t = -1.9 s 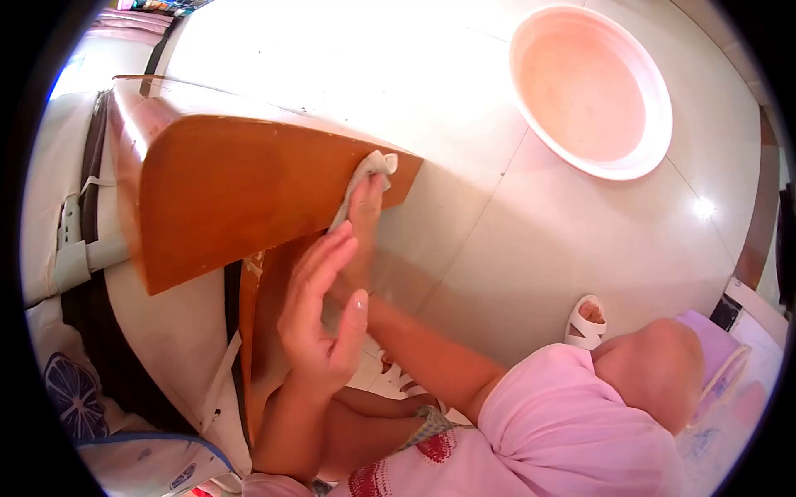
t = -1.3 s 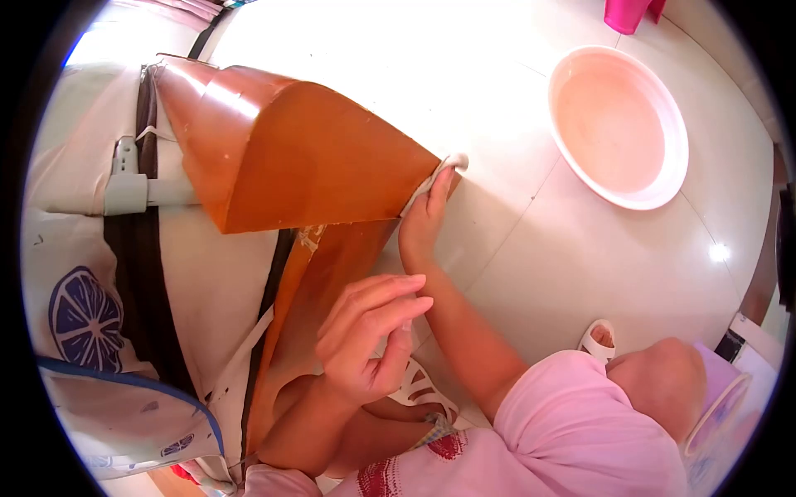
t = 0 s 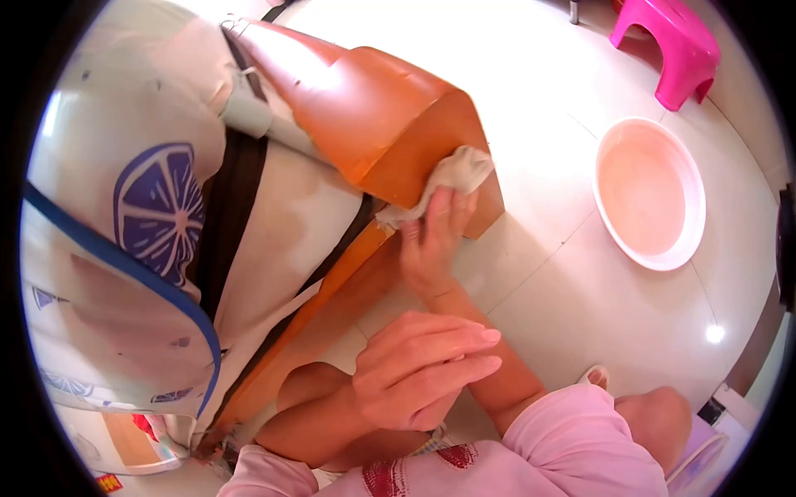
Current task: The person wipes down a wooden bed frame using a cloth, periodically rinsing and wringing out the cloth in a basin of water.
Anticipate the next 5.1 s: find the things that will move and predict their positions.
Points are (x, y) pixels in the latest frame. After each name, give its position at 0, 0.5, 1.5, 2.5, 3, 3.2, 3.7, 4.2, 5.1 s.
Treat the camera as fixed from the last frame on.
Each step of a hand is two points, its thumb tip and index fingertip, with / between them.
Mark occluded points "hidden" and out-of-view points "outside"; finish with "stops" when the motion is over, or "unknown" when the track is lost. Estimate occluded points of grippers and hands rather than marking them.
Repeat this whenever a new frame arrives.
gray cleaning cloth: (450, 176) (413, 173) (427, 234) (429, 240) (460, 279) (495, 259) (640, 236) (516, 94) (411, 97)
left hand: (459, 355)/(487, 358) (455, 364)/(487, 365) (456, 373)/(484, 375) (469, 387)/(494, 385) (507, 344)/(543, 338) (530, 337)/(567, 320) (723, 245)/(738, 212) (447, 3)/outside (430, 42)/(436, 27)
right hand: (406, 214)/(411, 174) (393, 203)/(382, 188) (406, 258)/(402, 236) (424, 257)/(430, 228) (455, 304)/(451, 285) (480, 282)/(486, 251) (655, 218)/(624, 209) (513, 84)/(511, 96) (410, 93)/(412, 95)

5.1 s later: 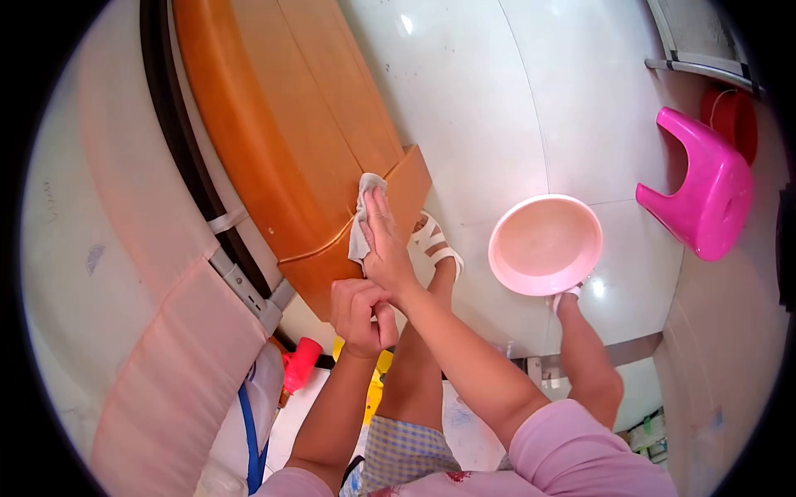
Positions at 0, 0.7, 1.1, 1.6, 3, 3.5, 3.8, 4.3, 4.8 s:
gray cleaning cloth: (363, 214) (385, 178) (394, 173) (388, 153) (377, 134) (362, 130) (355, 125) (334, 167) (311, 107)
left hand: (372, 299)/(380, 292) (375, 299)/(379, 287) (423, 260)/(425, 245) (456, 257)/(458, 237) (462, 242)/(465, 212) (464, 240)/(471, 217) (468, 236)/(473, 217) (423, 234)/(423, 208) (367, 278)/(366, 259)
right hand: (362, 222)/(368, 191) (380, 178)/(393, 158) (393, 178)/(395, 152) (390, 162)/(389, 138) (367, 153)/(371, 115) (360, 146)/(367, 105) (352, 156)/(353, 107) (346, 202)/(323, 160) (319, 142)/(308, 84)

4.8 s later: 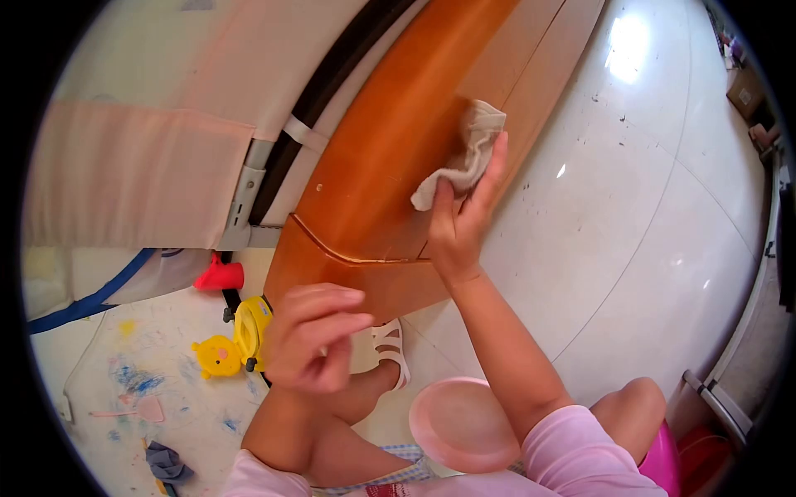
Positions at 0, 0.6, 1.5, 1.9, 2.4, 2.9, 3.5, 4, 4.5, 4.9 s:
gray cleaning cloth: (470, 152) (502, 163) (481, 185) (493, 219) (475, 253) (538, 217) (407, 179) (406, 181) (516, 37) (432, 190)
left hand: (343, 325)/(365, 317) (334, 290)/(352, 289) (353, 284)/(365, 277) (366, 283)/(376, 276) (368, 283)/(375, 280) (360, 289)/(367, 289) (345, 293)/(354, 284) (351, 270)/(355, 257) (562, 224)/(573, 195) (582, 165)/(594, 147)
right hand: (441, 182)/(491, 134) (484, 193)/(507, 159) (460, 204)/(485, 178) (484, 227)/(482, 220) (493, 245)/(481, 235) (542, 240)/(537, 187) (413, 208)/(404, 177) (418, 204)/(404, 176) (519, 67)/(516, 29) (444, 210)/(428, 202)

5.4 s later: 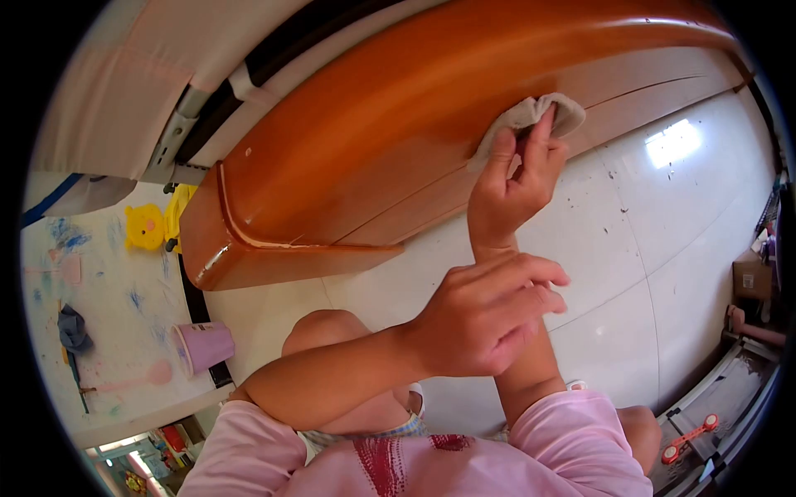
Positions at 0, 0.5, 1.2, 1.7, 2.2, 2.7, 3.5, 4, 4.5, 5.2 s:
gray cleaning cloth: (531, 119) (338, 239) (388, 197) (513, 149) (421, 203) (409, 200) (415, 218) (429, 223) (429, 225) (531, 173)
left hand: (524, 302)/(551, 302) (527, 333)/(552, 334) (531, 340)/(556, 338) (525, 307)/(549, 301) (440, 272)/(428, 264) (489, 308)/(499, 285) (491, 325)/(508, 297) (497, 317)/(516, 291) (503, 306)/(520, 283) (512, 303)/(528, 282)
right hand: (503, 132)/(539, 106) (339, 253)/(327, 245) (385, 213)/(394, 192) (481, 163)/(511, 148) (422, 209)/(424, 197) (389, 220)/(407, 193) (414, 234)/(417, 215) (407, 234)/(428, 211) (429, 223)/(429, 231) (510, 176)/(536, 170)

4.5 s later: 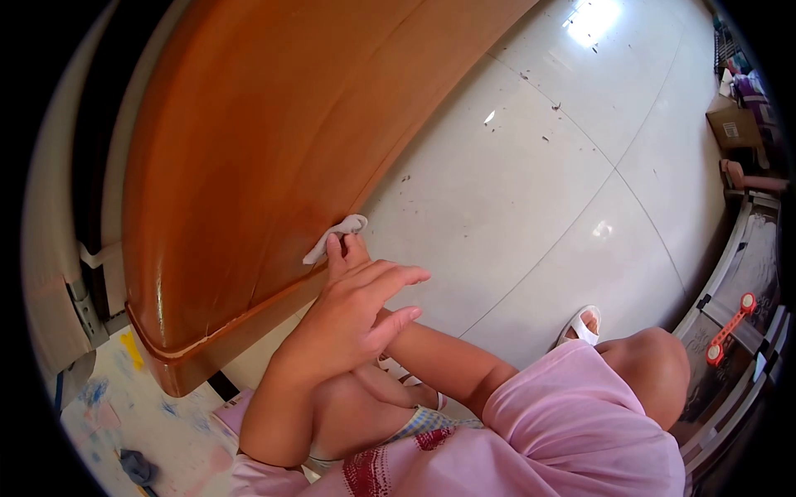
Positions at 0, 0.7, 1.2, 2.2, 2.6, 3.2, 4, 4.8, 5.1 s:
gray cleaning cloth: (335, 235) (405, 128) (408, 134) (322, 20) (218, 84) (218, 58) (79, 260) hidden (510, 24)
left hand: (410, 311)/(420, 277) (421, 303)/(432, 270) (425, 285)/(435, 258) (324, 259)/(296, 216) (322, 297)/(322, 291) (358, 292)/(387, 279) outside (325, 390)/(352, 452) (374, 362)/(428, 392)
right hand: (333, 234)/(339, 240) (379, 146)/(411, 121) (396, 134)/(422, 120) (275, 87)/outside (211, 156)/(193, 120) (229, 122)/(192, 84) (114, 286)/(82, 273) unknown

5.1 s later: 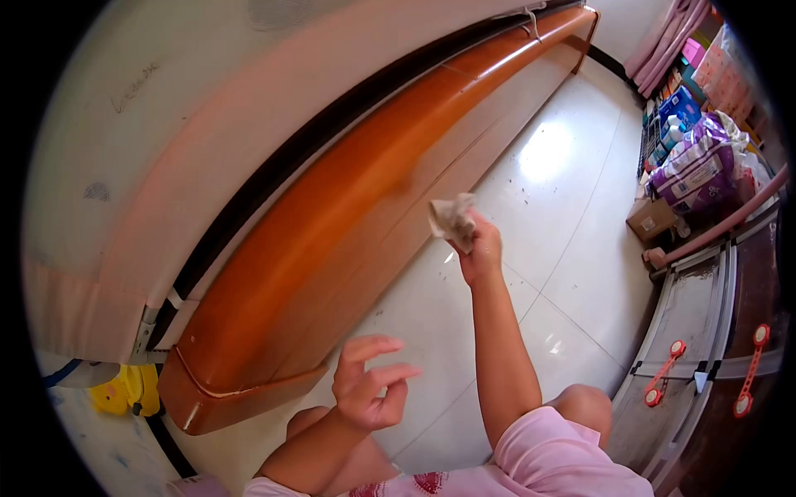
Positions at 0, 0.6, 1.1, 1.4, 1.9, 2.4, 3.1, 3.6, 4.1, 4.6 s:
gray cleaning cloth: (453, 220) (376, 154) (434, 70) (499, 132) (490, 199) (404, 282) outside (313, 475) (301, 459) (267, 422)
pink plastic basin: hidden hidden hidden hidden hidden hidden (337, 493) (337, 493) (337, 493) (303, 452)
left hand: (389, 373)/(414, 368) (400, 220)/(415, 192) (417, 133)/(413, 111) (425, 139)/(420, 117) (425, 169)/(438, 158) (392, 285)/(388, 281) outside (312, 473)/(312, 471) (290, 457)/(291, 456) (259, 420)/(261, 418)
right hand: (471, 206)/(454, 204) (371, 190)/(375, 155) (421, 87)/(429, 72) (501, 138)/(498, 136) (504, 193)/(489, 188) (412, 275)/(397, 279) outside (276, 451)/(277, 443) (310, 467)/(314, 453) (286, 425)/(283, 416)

